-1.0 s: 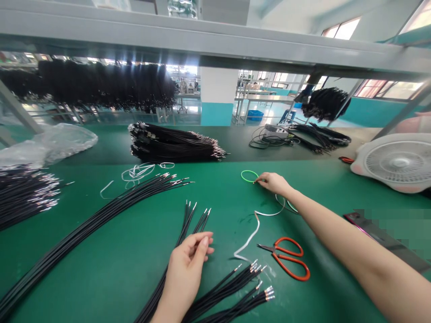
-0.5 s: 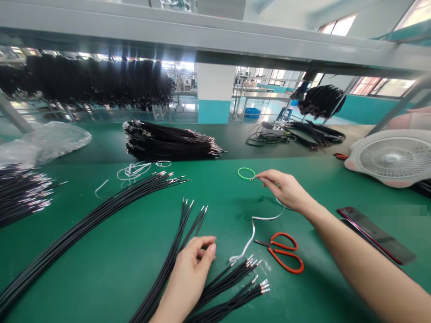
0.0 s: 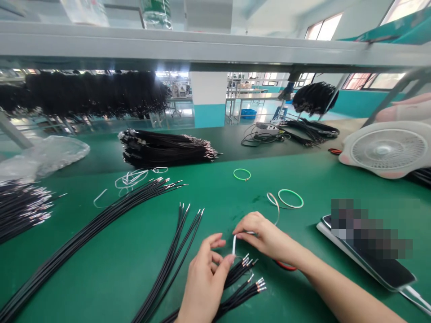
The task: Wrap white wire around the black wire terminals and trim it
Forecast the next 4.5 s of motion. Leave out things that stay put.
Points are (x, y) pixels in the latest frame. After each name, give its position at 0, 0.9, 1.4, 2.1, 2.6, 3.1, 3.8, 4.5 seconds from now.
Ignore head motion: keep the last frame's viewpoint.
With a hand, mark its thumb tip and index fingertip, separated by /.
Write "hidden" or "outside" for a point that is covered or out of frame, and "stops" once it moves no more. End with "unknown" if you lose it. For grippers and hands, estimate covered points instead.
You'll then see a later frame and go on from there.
white wire strip trailing from a green coil: (276, 215) (284, 224) (282, 223) (280, 222) (278, 227) (280, 228) (282, 228) (277, 231)
short white strip scrap: hidden (227, 248) (100, 173) (97, 197) stops
left hand: (229, 251)/(222, 236) (220, 246)/(225, 252) (90, 181)/(92, 177) (198, 220)/(202, 225) (213, 236)/(214, 243) (212, 245)/(214, 241) (217, 246)/(221, 242) (214, 248)/(218, 245)
right hand: (239, 232)/(234, 234) (235, 242)/(235, 247) unknown

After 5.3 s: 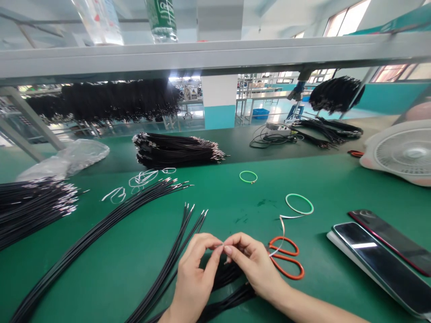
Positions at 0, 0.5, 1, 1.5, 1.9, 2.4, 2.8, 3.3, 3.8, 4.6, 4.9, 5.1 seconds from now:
white wire strip trailing from a green coil: (283, 235) (284, 235) (284, 235) (283, 235) (283, 235) (285, 238) (286, 234) (290, 230) (290, 232) (290, 234) (295, 235) (292, 238)
single black wire with metal terminal: hidden hidden hidden hidden hidden hidden hidden (194, 229) (205, 232) (224, 256) (226, 249) (225, 250)
left hand: (221, 245)/(221, 242) (223, 247)/(226, 247) (219, 241)/(223, 248) (218, 247)/(224, 242) (218, 243)/(222, 247) (217, 247)/(224, 241) (218, 245)/(222, 237) (190, 237)/(190, 241) (196, 240)/(198, 244) (224, 254)/(230, 255) (225, 256)/(227, 241) (222, 255)/(219, 239)
right hand: (225, 244)/(224, 247) (226, 244)/(226, 237) (225, 245)/(224, 235) (223, 248)/(216, 238) (223, 246)/(218, 233) (223, 247)/(218, 238) (225, 244)/(226, 248) (234, 229)/(236, 232) (230, 230)/(233, 233) (230, 239)/(230, 245) (240, 237)/(239, 240) (236, 244)/(237, 249)

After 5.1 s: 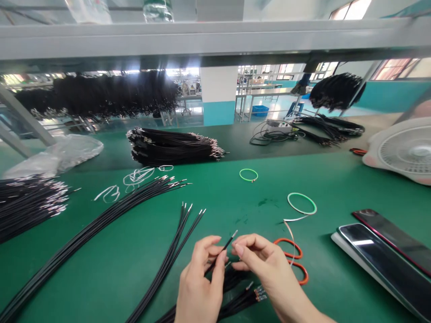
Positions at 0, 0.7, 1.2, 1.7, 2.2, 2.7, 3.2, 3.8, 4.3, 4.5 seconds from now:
single black wire with metal terminal: (223, 249) (224, 256) (224, 256) (217, 256) (220, 260) (224, 259) (221, 260) (222, 254) (221, 256) (220, 257)
left hand: (220, 255)/(218, 239) (220, 261)/(221, 245) (227, 254)/(236, 243) (222, 256)/(224, 237) (224, 262)/(226, 248) (224, 265)/(234, 250) (225, 256)/(229, 256) (222, 253)/(223, 247) (220, 262)/(222, 245) (219, 263)/(226, 249)
right hand: (235, 244)/(236, 248) (232, 244)/(234, 252) (230, 244)/(233, 252) (228, 248)/(233, 258) (231, 247)/(234, 258) (231, 247)/(234, 257) (230, 252)/(232, 258) (228, 252)/(228, 254) (227, 254)/(231, 258) (227, 254)/(230, 258)

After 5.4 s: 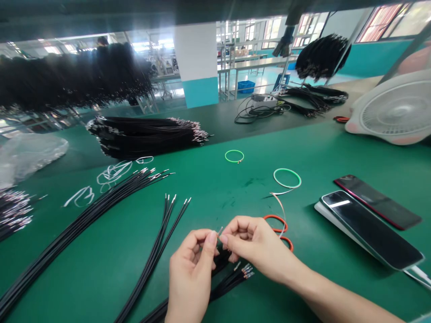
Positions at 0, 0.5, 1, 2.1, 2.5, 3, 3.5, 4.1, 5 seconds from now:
left hand: (216, 232)/(216, 235) (214, 230)/(217, 238) (216, 237)/(208, 225) (214, 248)/(219, 231) (214, 241)/(216, 231) (216, 231)/(215, 234) (215, 232)/(211, 229) (213, 230)/(215, 236) (214, 230)/(214, 235)
right hand: (218, 241)/(223, 239) (216, 237)/(223, 239) (217, 231)/(222, 234) (217, 235)/(226, 237) (217, 233)/(224, 237) (218, 234)/(221, 239) (217, 230)/(220, 234) (218, 230)/(221, 238) (214, 235)/(222, 243)

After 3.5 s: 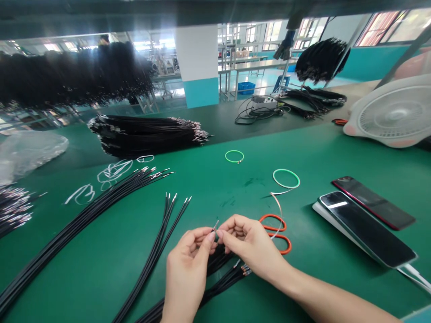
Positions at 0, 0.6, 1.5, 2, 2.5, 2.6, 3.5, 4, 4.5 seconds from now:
white wire strip trailing from a green coil: (280, 211) (278, 212) (277, 214) (278, 213) (278, 213) (278, 213) (265, 211) (257, 209) (255, 208)
single black wire with metal terminal: (211, 233) (212, 235) (211, 234) (212, 236) (213, 236) (213, 236) (224, 239) stops
left hand: (214, 232)/(210, 228) (213, 230)/(214, 235) (213, 229)/(213, 235) (214, 230)/(215, 244) (213, 230)/(216, 245) (214, 231)/(216, 246) (219, 244)/(226, 242) (221, 249)/(230, 245) (221, 245)/(228, 248)
right hand: (216, 230)/(219, 234) (217, 230)/(220, 238) (214, 235)/(221, 242) (216, 234)/(222, 240) (217, 234)/(223, 241) (217, 233)/(222, 240) (230, 222)/(239, 241) (225, 230)/(234, 242) (226, 232)/(233, 243)

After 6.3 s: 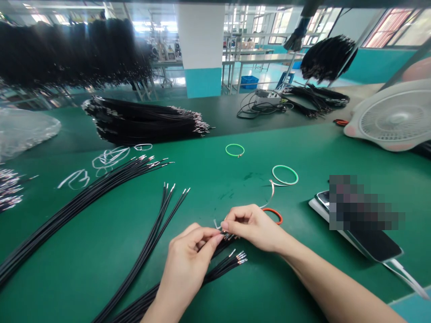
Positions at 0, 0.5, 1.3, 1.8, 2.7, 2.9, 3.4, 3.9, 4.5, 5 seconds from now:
white wire strip trailing from a green coil: (261, 205) (248, 198) (247, 193) (253, 204) (254, 203) (254, 202) (253, 185) (253, 185) (253, 185) (264, 172)
red-handled scissors: (273, 216) (273, 216) (273, 216) (264, 226) (257, 238) (257, 237) (256, 214) (269, 205) stops
single black wire with metal terminal: (218, 231) (217, 232) (212, 226) (214, 220) (223, 233) (223, 233) (224, 234) (223, 234) (223, 235) (216, 237)
left hand: (219, 235)/(221, 237) (220, 236)/(224, 240) (221, 226)/(220, 230) (226, 224)/(224, 221) (233, 236)/(231, 235) (234, 237)/(231, 235) (229, 237)/(227, 236) (227, 237)/(224, 237) (225, 234)/(226, 238) (221, 221)/(223, 218)
right hand: (221, 224)/(228, 233) (223, 227)/(228, 235) (224, 223)/(223, 227) (274, 226)/(262, 217) (251, 250)/(256, 234) (251, 247)/(257, 233) (266, 210)/(248, 203) (230, 234)/(240, 238) (231, 238)/(233, 236) (229, 174)/(233, 176)

